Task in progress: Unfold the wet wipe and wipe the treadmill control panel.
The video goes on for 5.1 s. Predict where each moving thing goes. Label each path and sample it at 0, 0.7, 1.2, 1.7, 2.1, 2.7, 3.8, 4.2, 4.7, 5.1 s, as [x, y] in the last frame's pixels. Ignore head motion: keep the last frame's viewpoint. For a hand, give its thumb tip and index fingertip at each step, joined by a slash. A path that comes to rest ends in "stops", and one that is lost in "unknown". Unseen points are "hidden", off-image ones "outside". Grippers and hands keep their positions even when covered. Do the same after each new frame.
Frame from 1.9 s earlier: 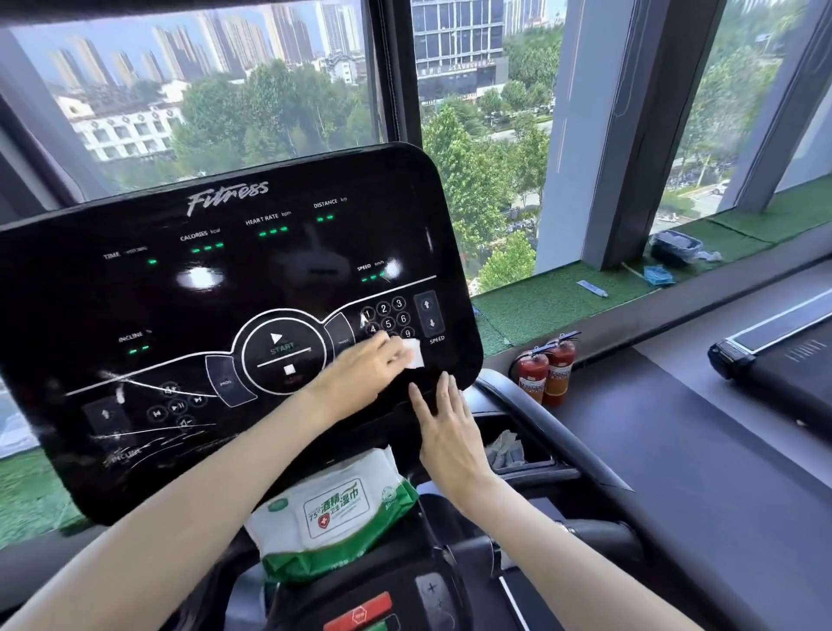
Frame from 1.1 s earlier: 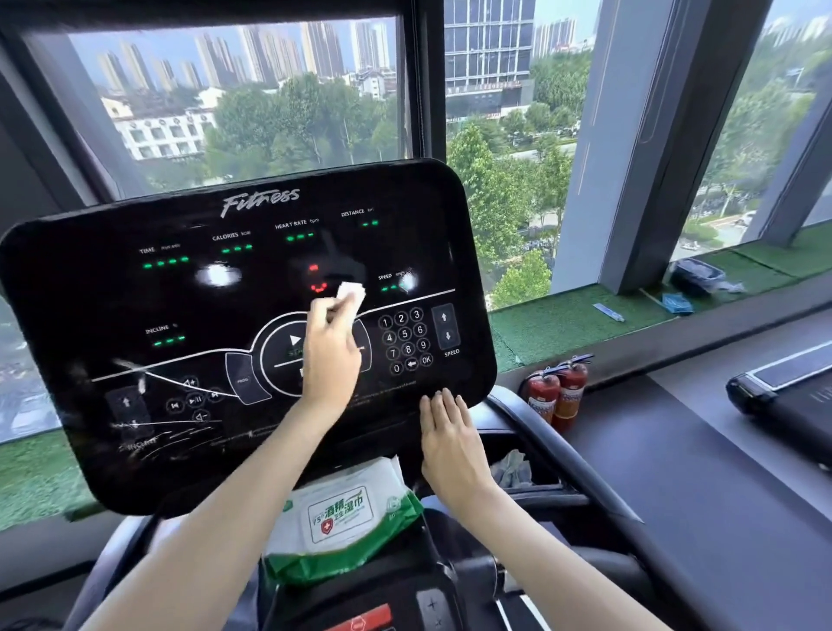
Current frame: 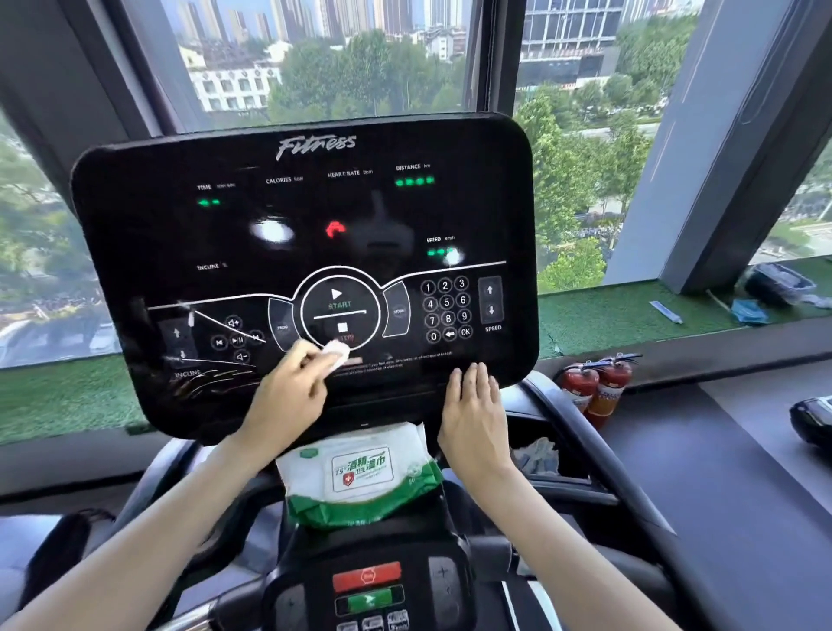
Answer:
white wet wipe: [335, 351] [378, 357] [361, 352] [307, 379] [299, 377] [180, 334] [205, 309] [174, 304] [244, 293] [307, 347]
left hand: [316, 387]/[339, 361] [346, 399]/[378, 361] [350, 383]/[367, 354] [276, 407]/[308, 385] [268, 404]/[302, 384] [166, 369]/[188, 346] [184, 349]/[204, 314] [164, 342]/[173, 312] [226, 329]/[249, 296] [302, 360]/[308, 315]
right hand: [461, 433]/[471, 391] [409, 429]/[411, 406] [381, 436]/[389, 399] [317, 440]/[310, 388] [315, 437]/[311, 387] [282, 448]/[273, 394] [277, 449]/[266, 389] [280, 450]/[268, 391] [330, 457]/[312, 407] [329, 363]/[328, 335]

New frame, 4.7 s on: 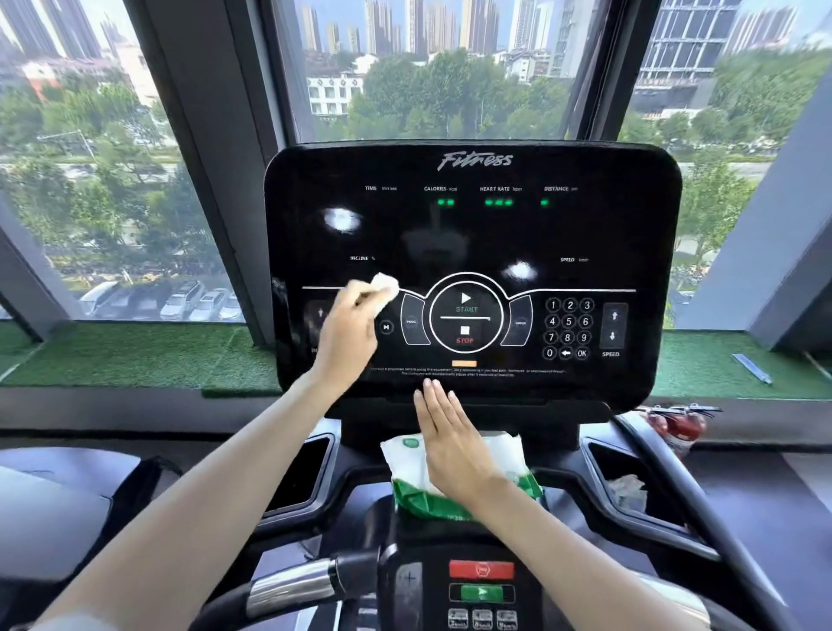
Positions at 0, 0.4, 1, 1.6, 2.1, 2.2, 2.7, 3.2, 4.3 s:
white wet wipe: [383, 286] [442, 343] [502, 359] [500, 350] [547, 358] [558, 363] [624, 371] [601, 371] [446, 362]
left hand: [363, 316]/[387, 289] [438, 355]/[447, 314] [480, 351]/[492, 335] [486, 356]/[500, 338] [533, 362]/[549, 349] [547, 365]/[565, 352] [578, 366]/[599, 354] [600, 369]/[603, 359] [451, 361]/[450, 352]
right hand: [437, 450]/[423, 400] [460, 361]/[458, 336] [520, 356]/[515, 352] [519, 345]/[527, 343] [549, 360]/[552, 370] [557, 357]/[554, 371] [639, 406]/[643, 409] [645, 415]/[654, 403] [479, 371]/[473, 355]

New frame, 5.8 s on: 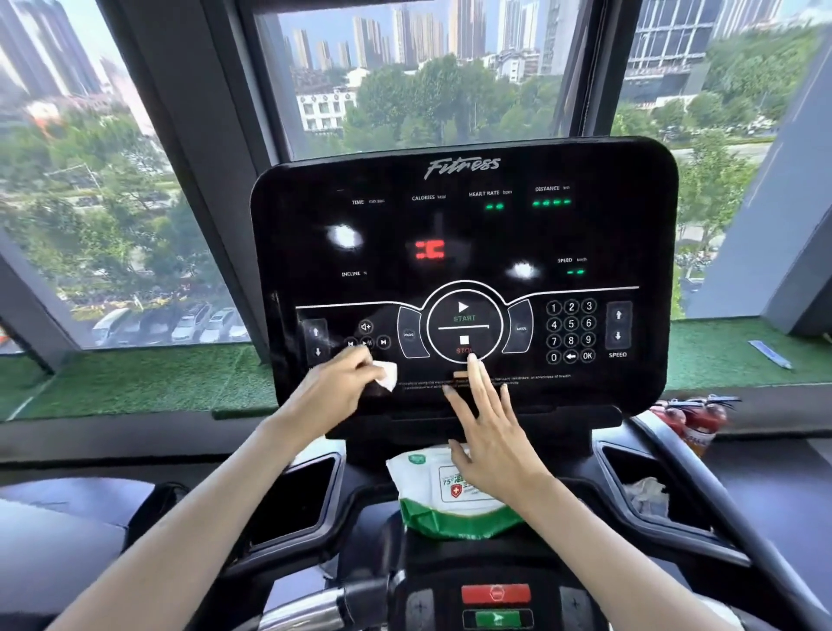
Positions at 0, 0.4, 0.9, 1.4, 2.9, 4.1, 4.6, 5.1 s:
white wet wipe: [383, 375] [441, 389] [388, 390] [430, 390] [414, 262] [550, 346] [535, 256] [553, 275]
left hand: [355, 381]/[379, 377] [411, 409]/[433, 404] [372, 400]/[386, 395] [406, 415]/[423, 407] [414, 291]/[420, 271] [502, 345]/[548, 349] [517, 275]/[533, 263] [512, 299]/[549, 283]
right hand: [457, 436]/[451, 384] [463, 441]/[454, 402] [468, 433]/[460, 422] [471, 435]/[457, 416] [522, 404]/[530, 371] [546, 426]/[556, 379] [567, 444]/[565, 407] [567, 463]/[566, 409]

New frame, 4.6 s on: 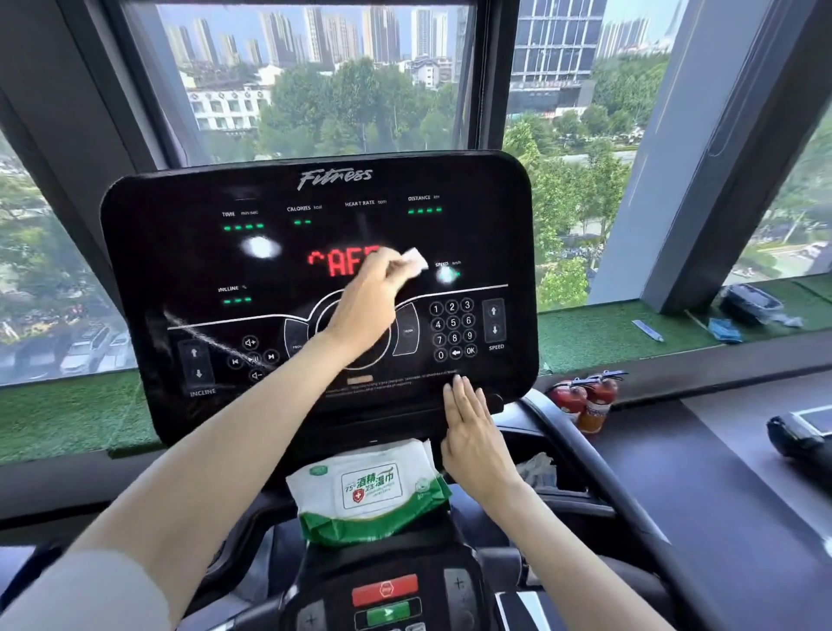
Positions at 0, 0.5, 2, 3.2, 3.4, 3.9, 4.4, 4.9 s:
white wet wipe: [413, 261] [432, 278] [361, 404] [183, 431] [204, 431] [294, 414] [396, 398] [421, 368]
left hand: [398, 280]/[412, 268] [397, 304]/[430, 286] [319, 423]/[360, 405] [154, 449]/[182, 432] [173, 449]/[201, 437] [268, 421]/[296, 418] [373, 404]/[390, 398] [384, 384]/[418, 373]
right hand: [454, 435]/[456, 400] [459, 452]/[457, 402] [398, 439]/[386, 424] [299, 459]/[295, 444] [304, 467]/[295, 440] [366, 450]/[354, 424] [446, 428]/[434, 404] [453, 433]/[442, 406]

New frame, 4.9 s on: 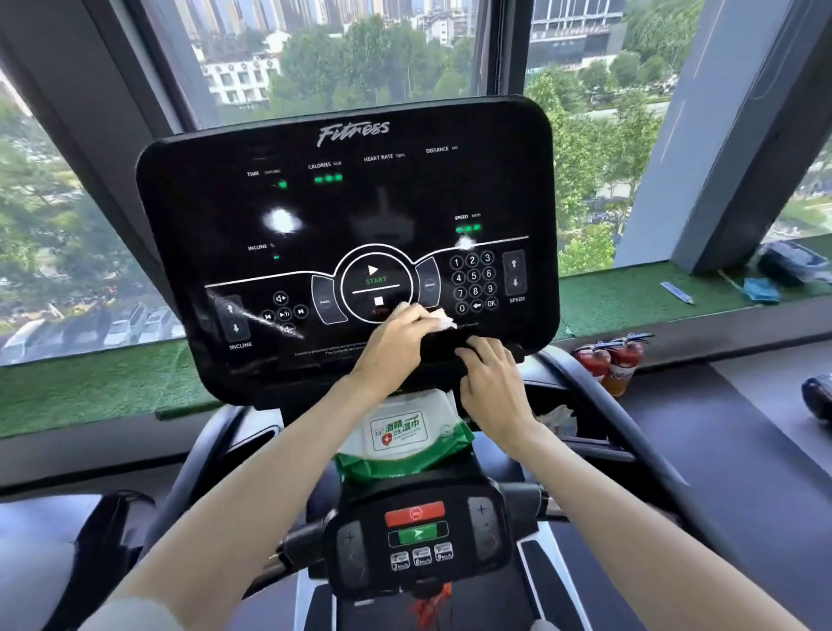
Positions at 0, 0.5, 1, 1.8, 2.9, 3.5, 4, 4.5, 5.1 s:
white wet wipe: [442, 320] [304, 362] [364, 352] [525, 321] [495, 268] [506, 218] [508, 207] [511, 234] [350, 215]
left hand: [408, 336]/[439, 325] [279, 379]/[300, 370] [335, 371]/[356, 368] [503, 330]/[531, 324] [458, 277]/[495, 272] [474, 240]/[508, 219] [473, 228]/[509, 207] [486, 259]/[515, 233] [334, 247]/[352, 220]
right hand: [474, 381]/[463, 356] [407, 395]/[396, 374] [425, 390]/[413, 361] [541, 372]/[532, 349] [516, 347]/[508, 310] [527, 294]/[526, 239] [535, 279]/[539, 230] [534, 288]/[538, 231] [464, 304]/[455, 250]

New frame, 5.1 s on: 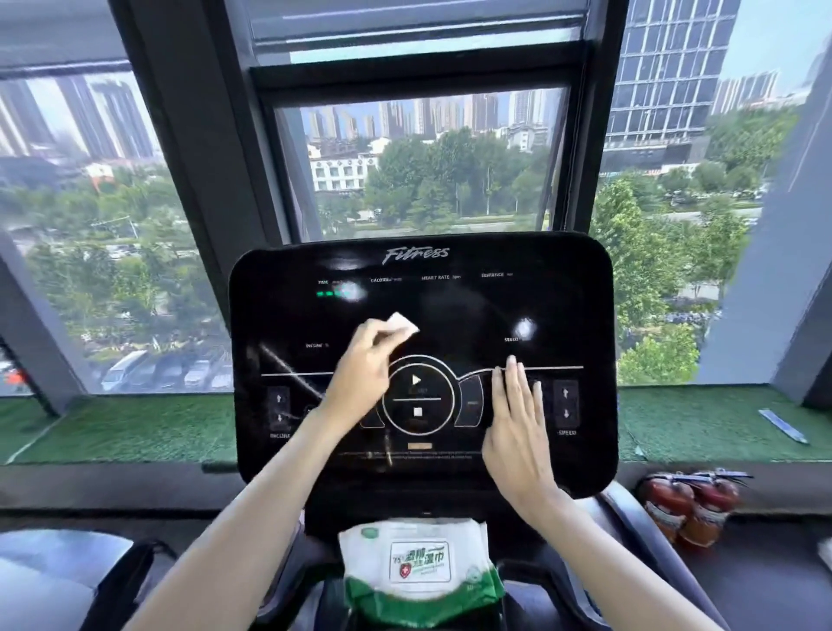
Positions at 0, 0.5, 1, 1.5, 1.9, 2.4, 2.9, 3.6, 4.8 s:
white wet wipe: [402, 325] [344, 332] [273, 311] [507, 295] [481, 348] [377, 362] [289, 294] [550, 262] [366, 351]
left hand: [382, 353]/[402, 331] [327, 361]/[347, 336] [280, 338]/[280, 304] [502, 321]/[516, 289] [475, 358]/[482, 332] [373, 367]/[378, 364] [284, 316]/[287, 308] [526, 301]/[548, 261] [352, 350]/[372, 364]
right hand: [505, 430]/[501, 371] [467, 437]/[458, 376] [469, 434]/[463, 371] [527, 434]/[530, 368] [495, 367]/[487, 354] [390, 361]/[380, 364] [459, 391]/[450, 363] [583, 398]/[585, 353] [422, 423]/[418, 378]

